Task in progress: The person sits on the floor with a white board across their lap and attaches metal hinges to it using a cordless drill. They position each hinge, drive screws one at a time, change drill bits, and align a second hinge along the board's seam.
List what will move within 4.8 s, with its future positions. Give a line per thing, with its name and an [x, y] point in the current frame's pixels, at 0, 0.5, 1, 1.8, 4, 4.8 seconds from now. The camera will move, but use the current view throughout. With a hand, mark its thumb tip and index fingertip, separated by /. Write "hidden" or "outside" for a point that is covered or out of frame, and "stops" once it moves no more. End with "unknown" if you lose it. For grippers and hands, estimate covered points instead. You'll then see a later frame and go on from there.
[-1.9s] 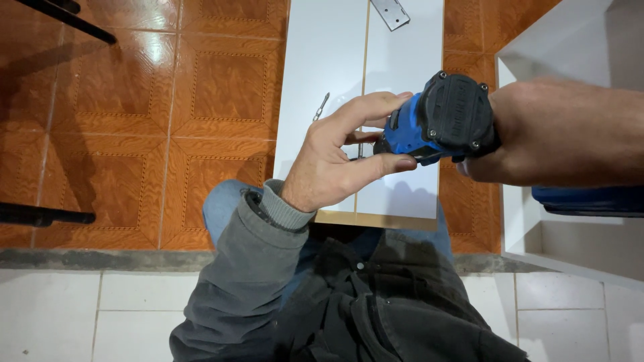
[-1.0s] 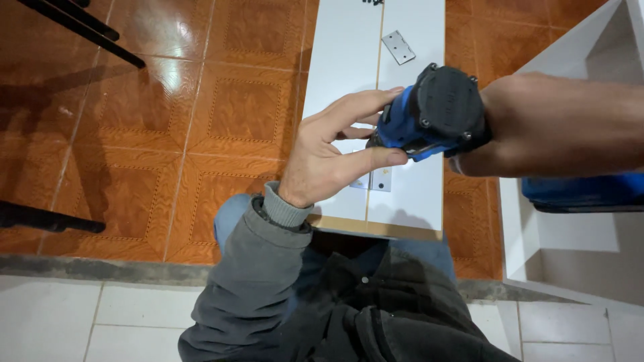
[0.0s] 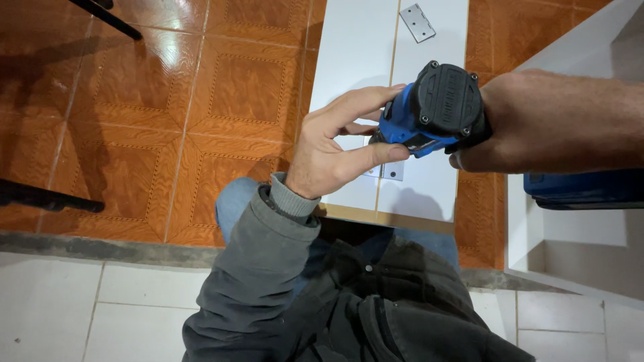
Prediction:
blue and black cordless drill: [435, 115] [434, 114] [433, 115] [432, 120] hidden [504, 265]
left hand: [401, 157]/[398, 97] [401, 157]/[397, 98] [400, 158]/[396, 98] [399, 162]/[395, 103] [232, 192]/[219, 172] [529, 284]/[521, 244]

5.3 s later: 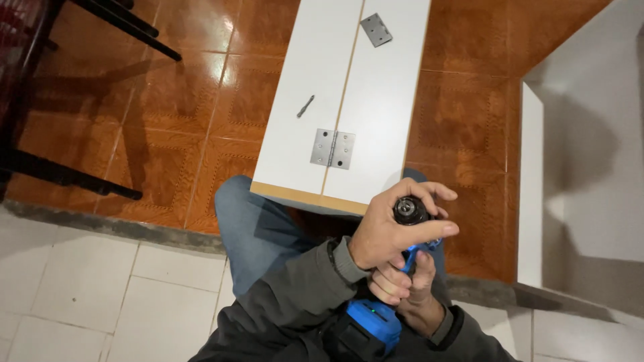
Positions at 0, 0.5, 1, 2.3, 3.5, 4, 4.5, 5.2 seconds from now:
blue and black cordless drill: [415, 246] [429, 240] [451, 225] [425, 202] [410, 225] [413, 225] [417, 223] [425, 232]
thin twist drill bit: [404, 207] [406, 198] hidden [324, 73] stops
screwdriver bit: [305, 106] [305, 106] hidden [353, 112] [369, 178] [371, 184] [372, 189] [409, 200]
left hand: [446, 232]/[433, 212] [453, 221]/[447, 184] [360, 89]/[359, 83] [349, 119]/[347, 104] [368, 178]/[381, 177] [374, 180]/[387, 180] [414, 222]/[408, 167] [458, 233]/[448, 215]
right hand: [425, 249]/[402, 262] [437, 246]/[407, 262] [462, 239]/[422, 234] [425, 220]/[393, 223] [417, 242]/[389, 252] [419, 241]/[391, 251] [418, 253]/[391, 260] [428, 257]/[412, 264]

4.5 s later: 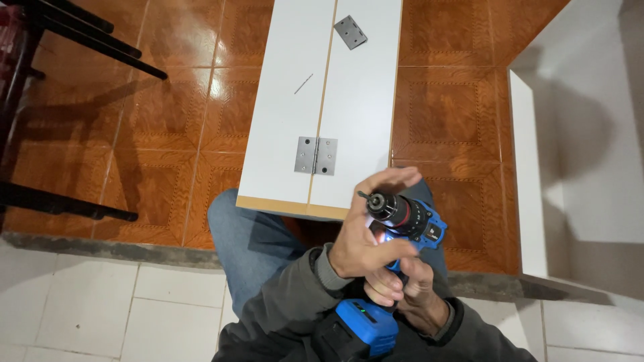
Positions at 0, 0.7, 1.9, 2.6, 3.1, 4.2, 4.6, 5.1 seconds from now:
blue and black cordless drill: [408, 229] [418, 237] [514, 216] [506, 210] [479, 200] [463, 206] [469, 213] [376, 131]
screwdriver bit: [363, 195] [406, 205] [454, 183] [438, 171] [373, 146] [343, 171] [351, 189] [288, 157]
small black screw: hidden hidden hidden hidden hidden [323, 167] [327, 186] [306, 160]
left hand: [401, 230]/[391, 174] [450, 238]/[438, 220] outside outside [291, 119]/[300, 111] [300, 166]/[312, 164] [307, 181]/[320, 176] [275, 168]/[295, 157]
right hand: [414, 259]/[387, 268] [423, 262]/[408, 270] [498, 246]/[466, 224] [482, 235]/[458, 217] [450, 228]/[454, 206] [433, 239]/[436, 217] [456, 248]/[461, 224] [388, 174]/[389, 159]

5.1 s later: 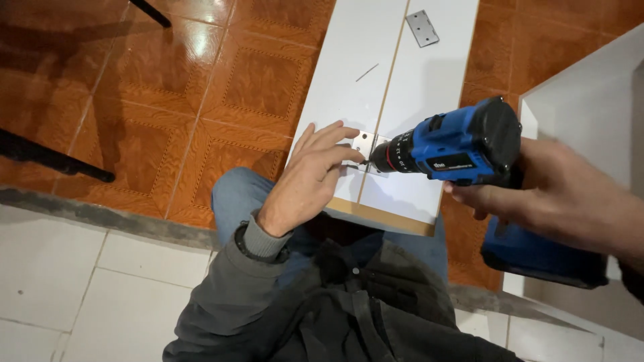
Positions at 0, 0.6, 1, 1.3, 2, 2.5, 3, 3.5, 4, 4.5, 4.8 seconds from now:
blue and black cordless drill: [458, 151] [439, 149] [419, 143] [414, 142] [415, 137] [508, 159] [563, 207] [550, 193] [520, 197] [498, 198] [496, 191]
screwdriver bit: [366, 163] hidden hidden hidden hidden [409, 154] [458, 171] [447, 155] [401, 156] [381, 163] [384, 160]
left hand: [337, 168]/[361, 161] [334, 170]/[353, 163] [339, 140]/[352, 113] [366, 165]/[371, 121] [364, 168]/[365, 126] [393, 18]/[395, 3] outside outside/[370, 0] [347, 127]/[354, 120] [355, 156]/[371, 161] [364, 155]/[384, 160]
right hand: [467, 199]/[461, 181] [445, 195]/[458, 186] [442, 194]/[453, 168] [442, 195]/[450, 164] [440, 192]/[447, 163] [517, 212]/[510, 188] [544, 244]/[541, 214] [525, 241]/[526, 216] [503, 243]/[509, 224] [488, 245]/[491, 220] [488, 239]/[489, 213]

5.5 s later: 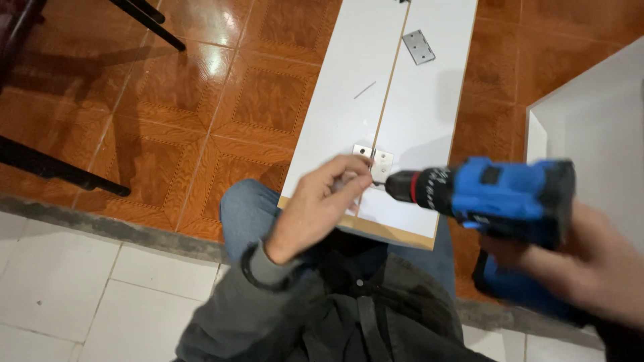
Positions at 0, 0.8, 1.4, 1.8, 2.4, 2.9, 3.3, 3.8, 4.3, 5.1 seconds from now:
blue and black cordless drill: [493, 201] [490, 179] [489, 182] [498, 169] [468, 135] [444, 123] [441, 122] [437, 123] [536, 135] [560, 204]
screwdriver bit: [379, 183] [377, 161] [379, 164] [388, 159] [389, 156] [382, 157] [397, 150] [414, 143] [429, 137] [457, 170]
small black screw: [372, 182] [368, 161] [372, 164] [382, 159] [385, 159] [379, 161] [380, 160] stops
left hand: [367, 178]/[371, 174] [353, 157]/[366, 157] [362, 163]/[373, 163] [377, 163]/[383, 154] [369, 151]/[388, 156] [373, 121]/[391, 102] [391, 139]/[403, 105] [389, 142]/[401, 108] [385, 38]/[386, 21] outside
right hand: [501, 249]/[495, 223] [481, 221]/[479, 201] [481, 223]/[481, 205] [500, 216]/[499, 197] [470, 184]/[489, 167] [464, 172]/[470, 144] [460, 171]/[463, 138] [459, 170]/[462, 138] [523, 183]/[525, 163] [544, 241]/[545, 230]

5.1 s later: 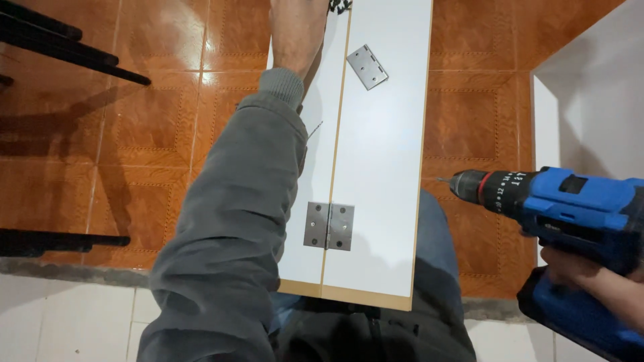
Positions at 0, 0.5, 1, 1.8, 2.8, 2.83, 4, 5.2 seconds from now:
blue and black cordless drill: [563, 211] [549, 210] [534, 223] [514, 269] [475, 248] [472, 243] [404, 204] [381, 214]
screwdriver bit: [443, 180] [430, 182] [399, 188] [374, 217] [361, 235] [359, 232] hidden hidden
small black screw: hidden hidden [304, 139] [341, 248] [345, 251] [344, 248] hidden hidden
left hand: outside outside [296, 132]/[304, 114] [323, 243]/[336, 225] [339, 258]/[349, 242] [342, 260]/[349, 242] [319, 229]/[344, 225] [339, 261]/[337, 210]
right hand: [547, 257]/[549, 241] [534, 258]/[536, 234] [514, 279]/[522, 258] [497, 323]/[505, 287] [494, 311]/[493, 272] [491, 309]/[491, 273] [427, 265]/[444, 237] [428, 257]/[431, 210]

